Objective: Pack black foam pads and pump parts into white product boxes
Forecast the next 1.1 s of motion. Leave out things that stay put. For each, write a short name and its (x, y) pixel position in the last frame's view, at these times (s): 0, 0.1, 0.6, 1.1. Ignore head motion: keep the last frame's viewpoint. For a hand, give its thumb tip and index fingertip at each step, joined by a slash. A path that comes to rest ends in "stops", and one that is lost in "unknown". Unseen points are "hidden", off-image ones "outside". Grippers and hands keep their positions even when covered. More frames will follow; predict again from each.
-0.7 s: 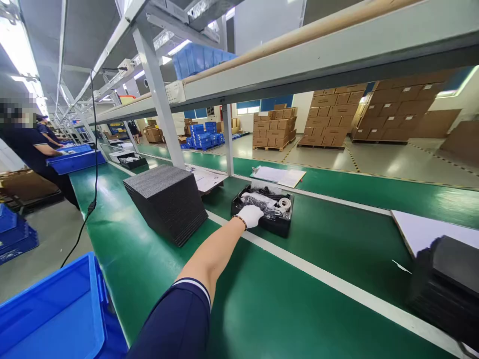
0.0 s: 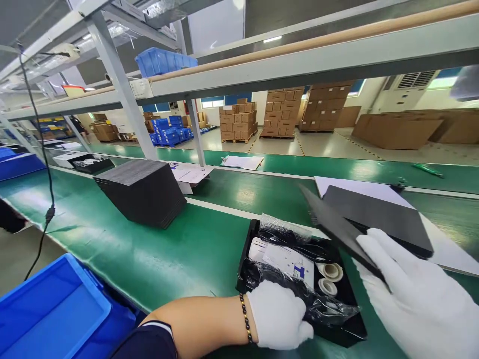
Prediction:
black tray of pump parts: (299, 280) (300, 284) (301, 279) (275, 287)
black foam pad: (341, 228) (366, 236) (407, 247) (325, 259)
left hand: (312, 328)/(296, 314) (337, 333)/(311, 314) (357, 301)/(333, 277) (261, 224)/(266, 215)
right hand: (362, 257)/(359, 231) (379, 264)/(383, 238) (434, 289)/(448, 261) (310, 275)/(298, 252)

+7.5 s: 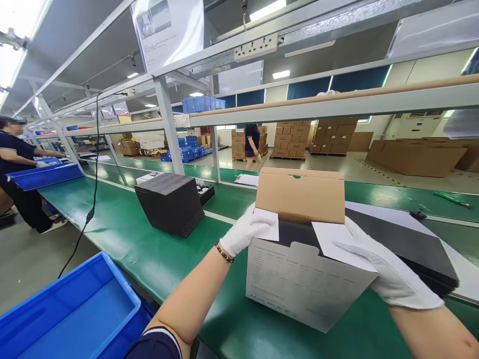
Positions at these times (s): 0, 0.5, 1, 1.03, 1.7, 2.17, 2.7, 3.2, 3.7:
white product box: (303, 267) (308, 266) (306, 267) (305, 267) (308, 261) (307, 256) (311, 259) (304, 250) (302, 254)
left hand: (271, 221)/(276, 221) (269, 214)/(263, 208) (267, 225)/(278, 224) (266, 224)/(279, 225) (277, 233)/(268, 212) (268, 224)/(266, 202) (264, 220)/(277, 215) (274, 237)/(287, 236) (279, 235)/(285, 246)

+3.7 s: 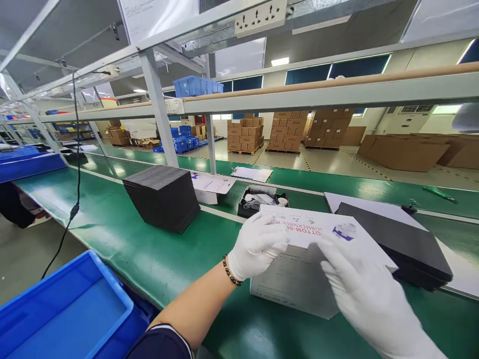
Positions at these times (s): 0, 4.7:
black tray of pump parts: (263, 201) (390, 358)
white product box: (212, 186) (296, 202)
left hand: (285, 238)/(289, 248) (311, 221)/(320, 207)
right hand: (331, 258)/(318, 241) (321, 298)/(311, 285)

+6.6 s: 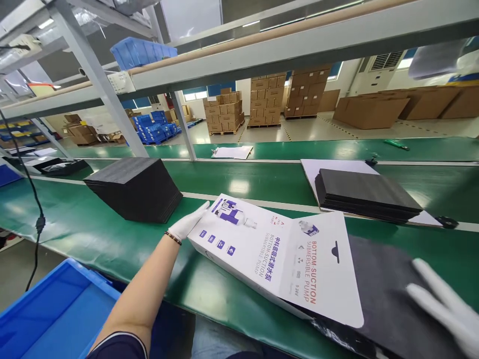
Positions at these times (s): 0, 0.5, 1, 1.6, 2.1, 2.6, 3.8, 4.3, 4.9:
black tray of pump parts: (333, 333) (307, 270) (281, 207) hidden hidden hidden hidden hidden hidden
white product box: (262, 249) (291, 258) (273, 226) (290, 236) (284, 231) (283, 229) (273, 228) (236, 214) (358, 243)
left hand: (216, 211)/(217, 206) (222, 220)/(229, 218) unknown

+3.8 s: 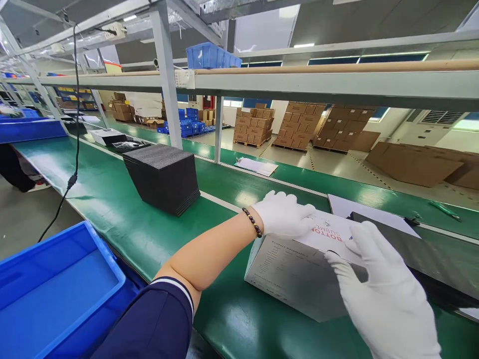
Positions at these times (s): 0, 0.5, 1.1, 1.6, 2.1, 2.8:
white product box: (305, 264) (256, 232) (400, 316) hidden hidden hidden
black foam pad: hidden (412, 248) (412, 248) (412, 248) (376, 260) (326, 276)
left hand: (313, 222)/(312, 213) (214, 202)/(219, 198) (313, 260)/(317, 270) (307, 257)/(304, 267) (307, 255)/(305, 266) (293, 251)/(290, 251)
right hand: (334, 251)/(348, 224) (276, 316)/(261, 308) (254, 310)/(245, 307) (331, 259)/(331, 256) unknown

